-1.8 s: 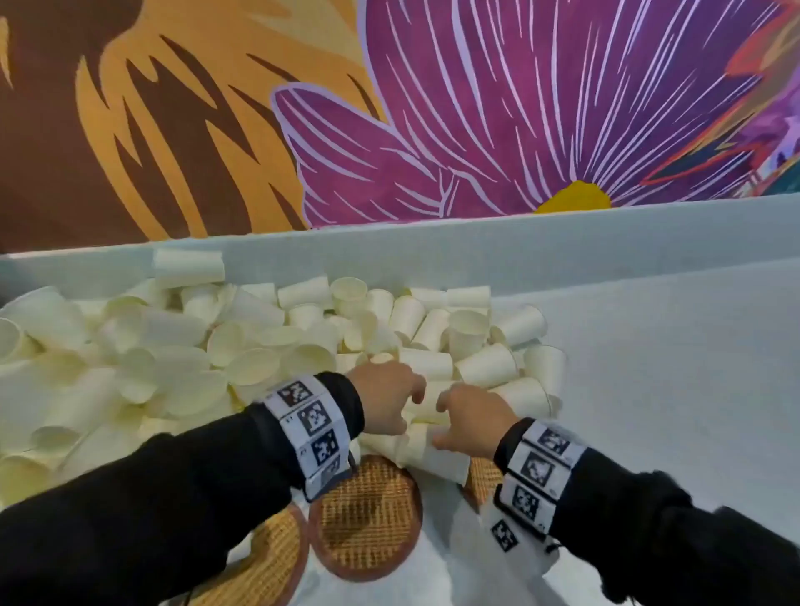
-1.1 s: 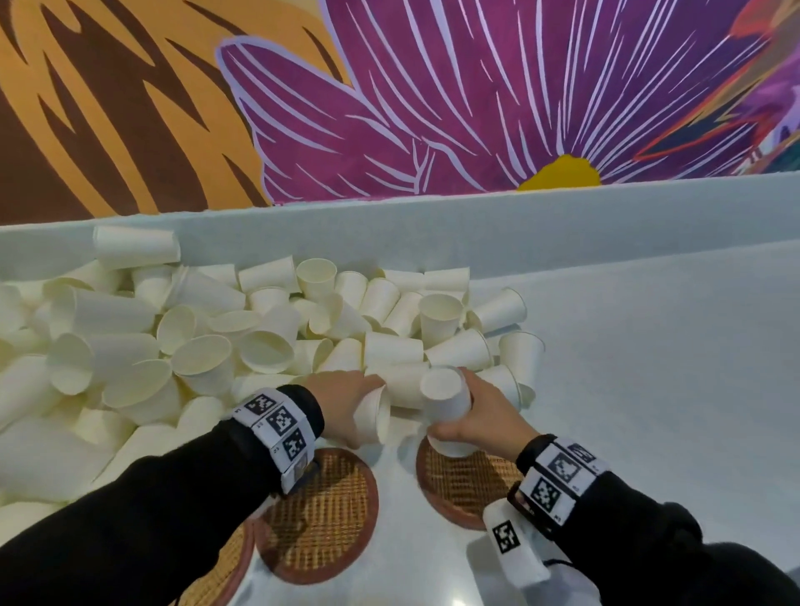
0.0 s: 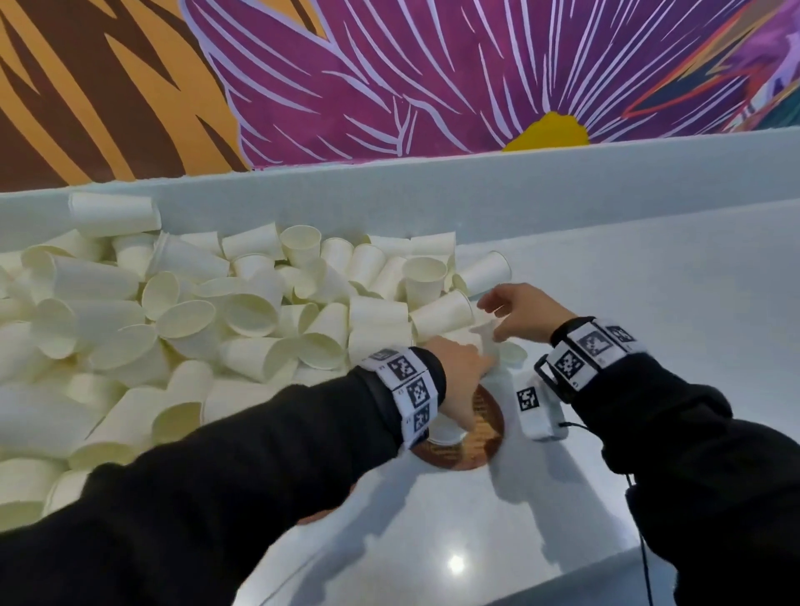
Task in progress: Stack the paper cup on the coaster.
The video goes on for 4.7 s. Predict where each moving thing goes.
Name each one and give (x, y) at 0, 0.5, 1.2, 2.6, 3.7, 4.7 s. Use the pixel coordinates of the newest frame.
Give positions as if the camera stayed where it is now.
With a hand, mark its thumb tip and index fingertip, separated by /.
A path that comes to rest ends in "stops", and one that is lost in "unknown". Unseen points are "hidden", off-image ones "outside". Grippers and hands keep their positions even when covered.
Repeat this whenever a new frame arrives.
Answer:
white paper cup: (440, 375) (448, 407) stops
white paper cup: (379, 344) (392, 345) (407, 278) (295, 435) stops
white paper cup: (478, 339) (450, 351) (449, 302) hidden hidden hidden
white paper cup: (508, 320) (508, 320) (508, 320) (508, 320) hidden (439, 248)
white paper cup: hidden hidden hidden hidden (394, 305) (360, 213)
left hand: (478, 422)/(478, 374) (396, 341)/(398, 313) (420, 286)/(413, 250) (241, 411)/(260, 371) (413, 305)/(391, 309) (370, 198)/(344, 227)
right hand: (496, 339)/(478, 308) (463, 376)/(452, 336) (438, 318)/(420, 256) (324, 402)/(323, 379) (554, 330)/(596, 301) (480, 240)/(478, 236)

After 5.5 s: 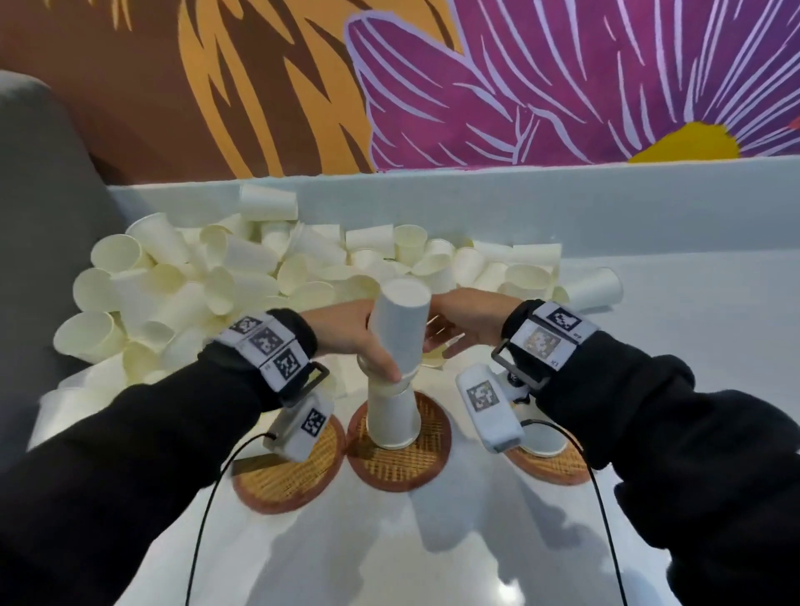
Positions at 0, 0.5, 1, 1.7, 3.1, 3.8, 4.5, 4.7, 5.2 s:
white paper cup: (398, 325) (370, 400) stops
white paper cup: hidden hidden (325, 339) (268, 291) (226, 293) (266, 377) (255, 368) (262, 410) (214, 443)
white paper cup: hidden (423, 343) (429, 332) (328, 284) (316, 314) hidden hidden hidden hidden
white paper cup: hidden hidden (255, 432) (255, 432) (255, 432) (236, 440) (244, 379) (248, 347) (254, 302)
left hand: (409, 380)/(424, 333) (345, 365)/(364, 340) (319, 327)/(321, 321) (301, 288)/(309, 285) (275, 264)/(285, 266) (270, 434)/(302, 361) (239, 402)/(262, 355) (254, 364)/(256, 317) (273, 291)/(243, 269)
right hand: (411, 305)/(409, 331) (431, 326)/(428, 333) (441, 322)/(448, 315) (349, 274)/(349, 275) (328, 304)/(303, 270) (276, 410)/(302, 359) (263, 385)/(313, 339) (271, 432)/(299, 381) (245, 354)/(304, 318)

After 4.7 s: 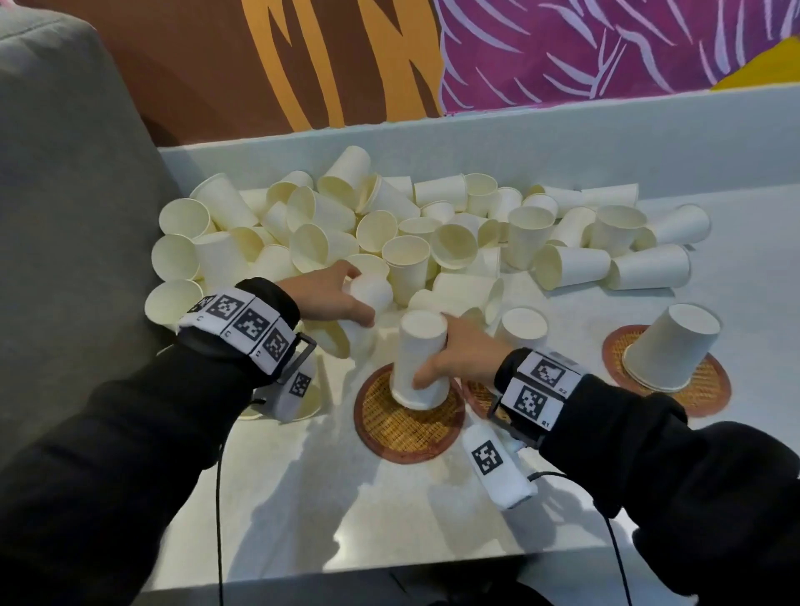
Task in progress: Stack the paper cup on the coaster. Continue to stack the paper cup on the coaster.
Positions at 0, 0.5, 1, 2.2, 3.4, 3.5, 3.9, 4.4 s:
white paper cup: (421, 359) (410, 389) (410, 389) (410, 389) (402, 405) (400, 392) stops
white paper cup: (365, 302) (378, 253) (506, 288) (519, 352) (511, 357) stops
left hand: (375, 318)/(359, 272) (401, 238)/(351, 220) (530, 259)/(489, 250) (427, 324)/(409, 281) (439, 405)/(421, 344) (456, 354)/(424, 308) unknown
right hand: (406, 385)/(413, 335) (391, 304)/(424, 267) (484, 307)/(490, 279) (521, 329)/(509, 301) (490, 345)/(481, 311) (488, 322)/(486, 297) (529, 277)/(527, 271) (562, 250)/(553, 228)

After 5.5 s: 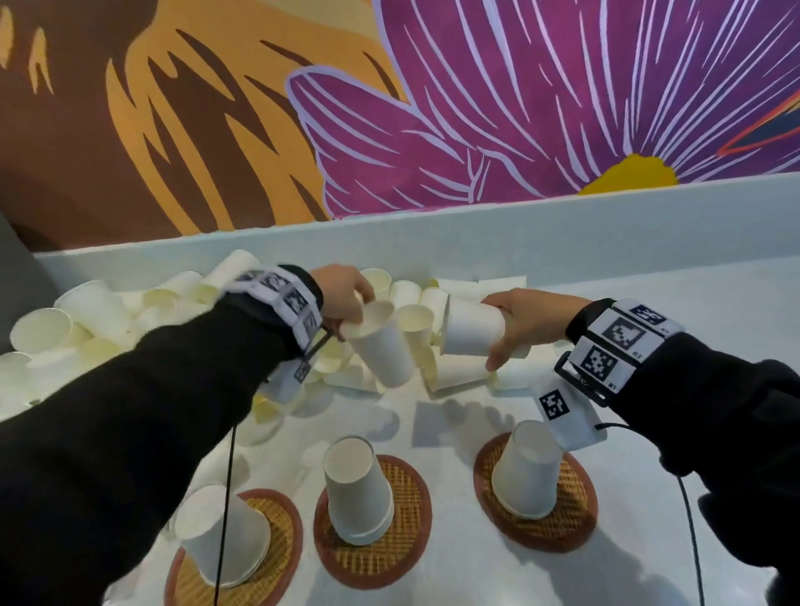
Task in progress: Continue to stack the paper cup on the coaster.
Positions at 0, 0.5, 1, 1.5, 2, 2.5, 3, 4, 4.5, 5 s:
white paper cup: (472, 327) (474, 282) (530, 396) (536, 417) (528, 443) stops
white paper cup: (455, 370) (455, 370) (455, 370) (462, 366) (466, 357) (444, 309) (476, 306) (363, 356) (357, 488) (368, 437)
left hand: (358, 310)/(374, 307) (449, 307)/(454, 313) (431, 366)/(447, 352) (447, 384)/(452, 344) (448, 370)/(445, 345) (436, 292)/(435, 306) (410, 333)/(407, 317) (338, 350)/(332, 357) (328, 399)/(323, 407) (342, 414)/(363, 391)
right hand: (485, 366)/(474, 325) (467, 305)/(475, 255) (526, 419)/(506, 366) (537, 437)/(508, 388) (490, 429)/(488, 354) (451, 339)/(452, 279) (490, 342)/(496, 314) (338, 359)/(350, 299) (345, 506)/(340, 441) (364, 443)/(375, 374)

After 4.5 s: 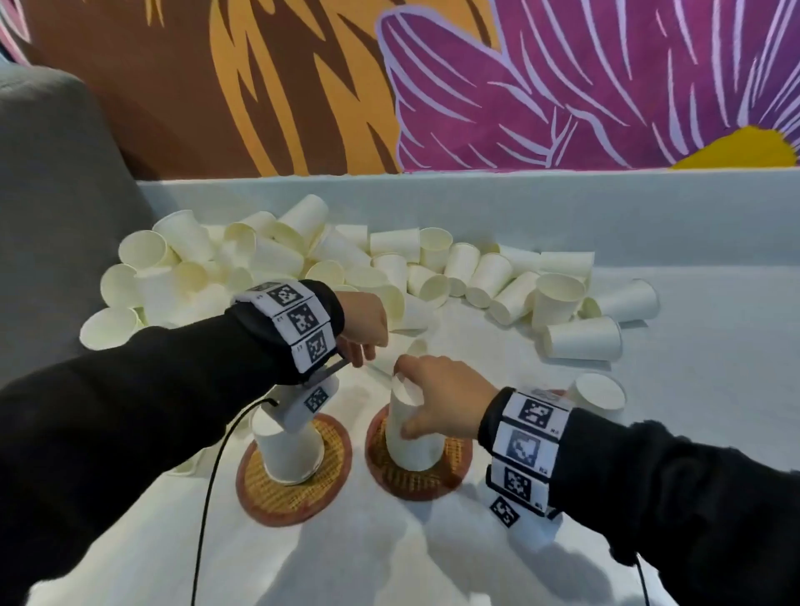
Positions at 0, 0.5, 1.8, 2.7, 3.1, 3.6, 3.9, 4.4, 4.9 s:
white paper cup: (412, 419) (424, 373) stops
white paper cup: (398, 351) hidden (474, 264) (263, 297) (234, 381) (248, 388) (258, 423) (314, 390) (315, 388)
white paper cup: hidden hidden hidden hidden hidden hidden hidden (266, 384) (269, 310)
left hand: (389, 340)/(382, 347) (397, 358)/(417, 341) (402, 222)/(404, 224) (251, 291)/(261, 293) (238, 377)/(256, 376) (263, 447)/(289, 413) (269, 456)/(281, 427) (274, 375)/(282, 348) (252, 335)/(270, 289)
right hand: (398, 434)/(396, 379) (422, 381)/(434, 324) (481, 302)/(485, 266) (259, 287)/(284, 250) (226, 387)/(235, 332) (224, 394)/(241, 339) (233, 412)/(257, 366) (297, 404)/(313, 349) (272, 335)/(293, 286)

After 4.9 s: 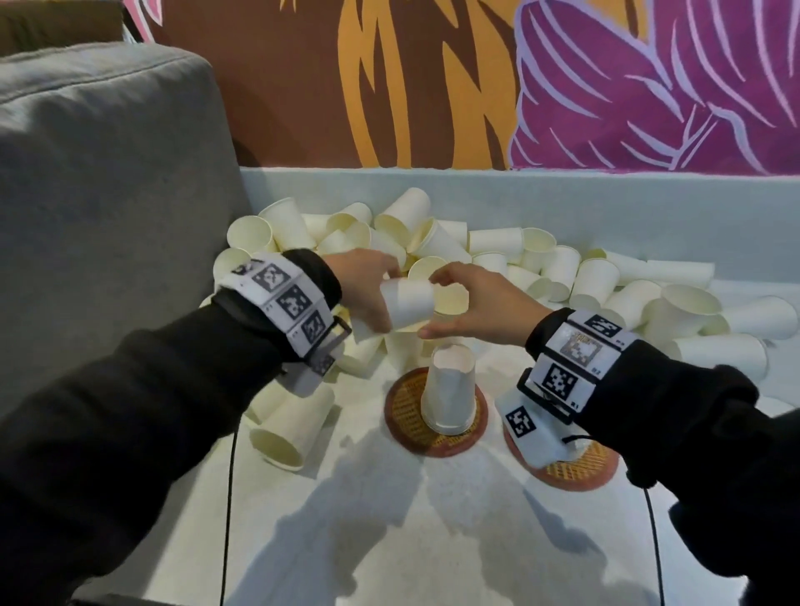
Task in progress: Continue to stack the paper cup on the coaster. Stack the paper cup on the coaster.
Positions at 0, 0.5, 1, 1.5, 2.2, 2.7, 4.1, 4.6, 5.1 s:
white paper cup: (402, 304) (457, 282) (482, 270) (429, 293) (441, 380) (446, 396) stops
white paper cup: hidden (401, 337) (393, 279) (391, 312) hidden hidden hidden hidden hidden
white paper cup: (294, 427) (294, 427) (294, 427) (294, 427) (339, 447) (372, 364) (491, 291) (651, 312) (589, 400)
left hand: (388, 328)/(398, 282) (438, 328)/(438, 271) (380, 251)/(375, 258) (418, 268)/(425, 290) (328, 461)/(370, 406) (370, 331)/(376, 330) (467, 283)/(454, 227) (606, 302)/(614, 305) (623, 296)/(608, 307)
right hand: (417, 330)/(428, 280) (464, 266)/(480, 246) (490, 252)/(509, 238) (412, 285)/(443, 250) (418, 376)/(443, 329) (371, 406)/(380, 305) (467, 301)/(491, 257) (593, 303)/(614, 250) (616, 369)/(613, 320)

